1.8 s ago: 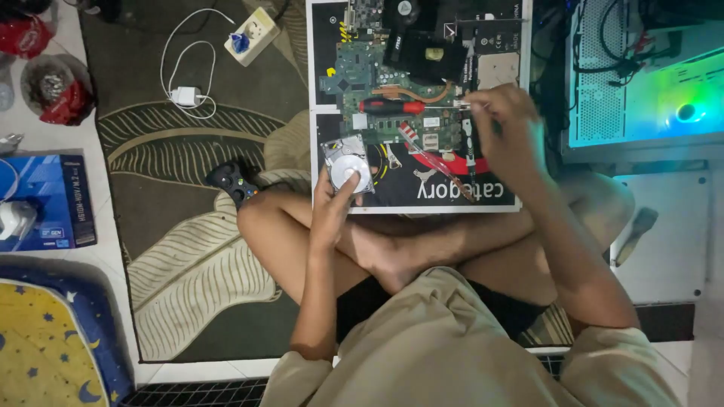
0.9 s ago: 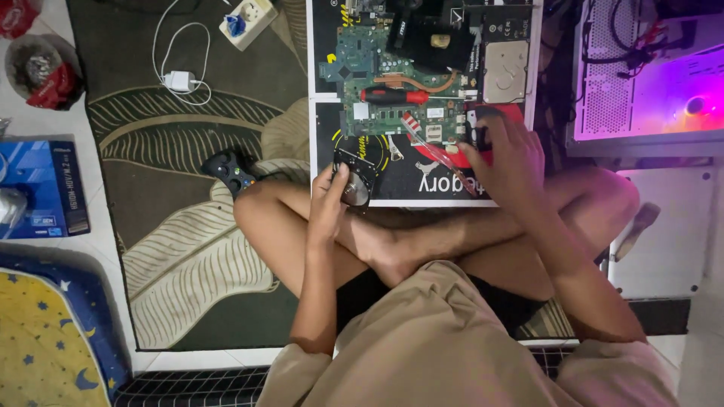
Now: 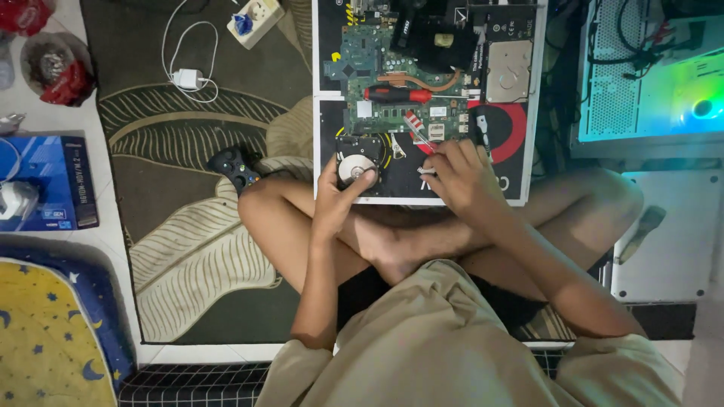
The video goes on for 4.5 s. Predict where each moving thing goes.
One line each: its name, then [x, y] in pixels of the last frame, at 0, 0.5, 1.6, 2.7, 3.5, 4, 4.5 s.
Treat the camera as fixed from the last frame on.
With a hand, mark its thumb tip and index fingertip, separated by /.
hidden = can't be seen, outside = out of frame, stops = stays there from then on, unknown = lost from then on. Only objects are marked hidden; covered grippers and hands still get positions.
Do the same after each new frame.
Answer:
opened hard disk drive: [359, 164] [398, 158] [404, 162] stops
small silver metal bracket: [427, 171] [458, 147] [432, 147] [419, 149] [415, 147] hidden hidden
left hand: [377, 174]/[366, 161] [399, 156]/[380, 143] [406, 156]/[400, 139] [406, 161]/[407, 137] [406, 159]/[407, 138] [404, 153]/[405, 142] [400, 152]/[400, 140]
right hand: [421, 173]/[428, 163] [465, 139]/[473, 130] [433, 151]/[435, 141] [428, 153]/[424, 143] [424, 149]/[427, 144] [420, 151]/[425, 145] [417, 155]/[426, 147]

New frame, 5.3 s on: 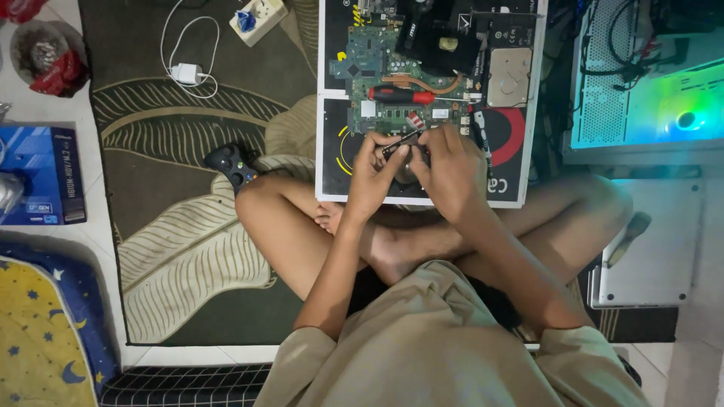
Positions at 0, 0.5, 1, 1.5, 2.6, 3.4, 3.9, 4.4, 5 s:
opened hard disk drive: [405, 156] [402, 155] [403, 153] [404, 153] [403, 154] [417, 156] [427, 160] [424, 160] [382, 189]
left hand: [404, 150]/[395, 145] [402, 151]/[392, 143] [402, 153]/[397, 138] [403, 150]/[396, 142] [401, 148]/[394, 143] [401, 144]/[391, 129] [411, 152]/[410, 135] [398, 146]/[397, 144] [397, 179]/[389, 175]
right hand: [417, 146]/[425, 144] [417, 146]/[428, 143] [422, 147]/[429, 142] [419, 147]/[428, 143] [420, 149]/[433, 144] [418, 153]/[417, 135] [446, 144]/[452, 137] [461, 138]/[465, 129] [526, 129]/[523, 132]

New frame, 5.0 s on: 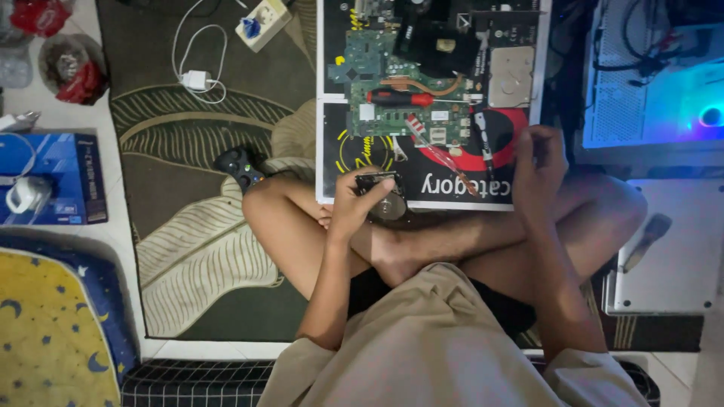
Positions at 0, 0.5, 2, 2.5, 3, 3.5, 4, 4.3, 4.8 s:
opened hard disk drive: [382, 196] [367, 196] [365, 192] [427, 193] [428, 189] stops
left hand: [397, 186]/[389, 183] [382, 187]/[374, 187] [379, 183]/[372, 183] [450, 178]/[446, 177] [451, 178]/[444, 166] stops
right hand: [525, 136]/[523, 139] [329, 124]/[332, 122] [384, 125]/[381, 114] [463, 165]/[465, 155] [459, 172]/[463, 163] [452, 169]/[454, 165] [449, 168]/[453, 161] [446, 169]/[447, 160] [449, 166]/[447, 155]

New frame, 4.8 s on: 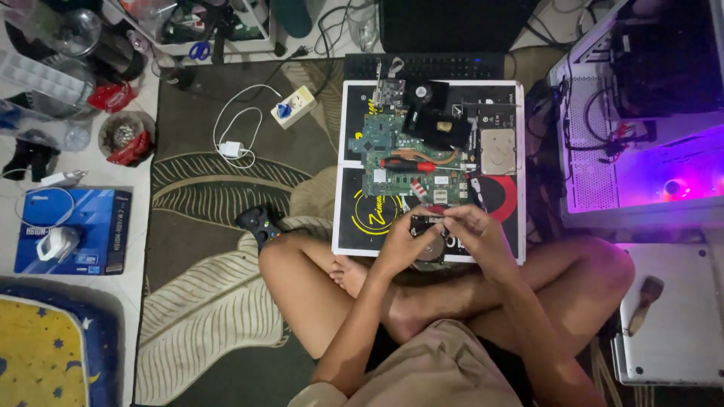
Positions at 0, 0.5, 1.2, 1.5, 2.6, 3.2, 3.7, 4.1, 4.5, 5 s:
opened hard disk drive: [428, 239] [427, 238] [422, 239] [423, 238] [421, 239] [421, 241] [406, 242] [372, 263] [391, 253] [414, 229]
black and white precision screwdriver: [478, 194] [478, 194] [478, 194] [478, 194] [478, 194] [478, 194] [478, 194] [478, 194] [478, 194] [494, 194]
left hand: [444, 228]/[438, 221] [443, 228]/[438, 221] [441, 232]/[434, 228] [442, 233]/[435, 230] [439, 235]/[434, 230] [439, 235]/[433, 232] [422, 228]/[415, 228] [389, 243]/[387, 250] [406, 237]/[401, 237] [431, 215]/[424, 208]
right hand: [445, 222]/[442, 213] [447, 223]/[444, 218] [479, 204]/[472, 200] [491, 198]/[484, 196] [487, 200]/[480, 198] [486, 202]/[479, 200] [502, 203]/[496, 199] [464, 202]/[463, 198] [464, 213]/[485, 211] [492, 200]/[487, 196]

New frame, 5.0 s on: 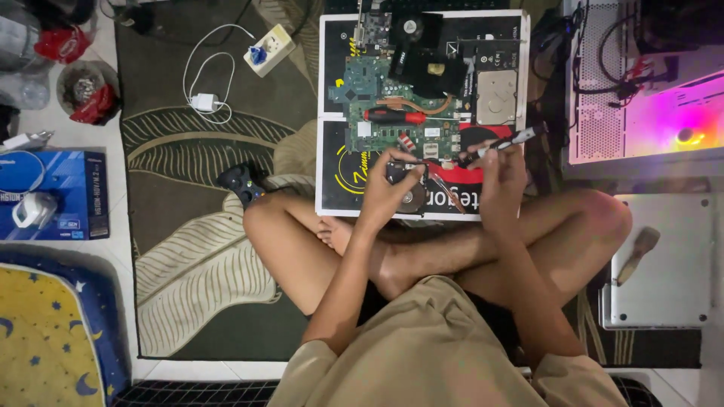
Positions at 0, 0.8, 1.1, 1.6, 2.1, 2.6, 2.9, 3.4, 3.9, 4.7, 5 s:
black and white precision screwdriver: [498, 145] [468, 171] [466, 168] [455, 174] [460, 168] [480, 147] [480, 157] hidden hidden [462, 166] [462, 166]
red and black screwdriver: [400, 116] [400, 116] [400, 116] [400, 116] [400, 116] [400, 116] [400, 116] [400, 116] [414, 106] [475, 183] [471, 184]
left hand: [426, 170]/[418, 161] [418, 175]/[413, 166] [417, 176]/[413, 166] [418, 175]/[413, 167] [417, 175]/[411, 167] [419, 179]/[413, 171] stops
right hand: [494, 151]/[489, 145] [465, 183]/[520, 180] [453, 176]/[512, 170] [434, 173]/[461, 169] [450, 176]/[493, 169] [476, 164]/[488, 119] [477, 177]/[480, 142] [405, 133]/[406, 111] [422, 119]/[430, 94] [482, 194]/[523, 186] [476, 190]/[513, 182]

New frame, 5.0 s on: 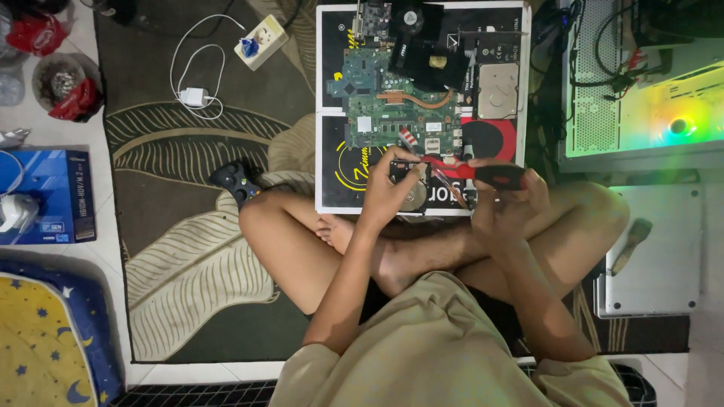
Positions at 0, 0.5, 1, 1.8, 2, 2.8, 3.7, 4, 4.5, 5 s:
red and black screwdriver: [486, 175] [471, 181] [477, 181] [487, 181] [490, 179] [483, 181] [459, 171] [463, 172] [453, 170] [462, 171]
left hand: [421, 170]/[419, 163] [423, 169]/[418, 161] [426, 170]/[418, 156] [423, 170]/[415, 159] [423, 170]/[417, 158] [425, 168]/[422, 149] [422, 166]/[418, 150] [425, 166]/[421, 150] [424, 165]/[424, 149] [423, 162]/[426, 146]
right hand: [483, 180]/[525, 172] [457, 182]/[488, 180] [474, 192]/[493, 178] [493, 189]/[521, 172] [524, 199]/[505, 168] [513, 200]/[488, 175] [499, 194]/[467, 163] [504, 190]/[476, 160] [487, 186]/[465, 172] [488, 185]/[474, 161]

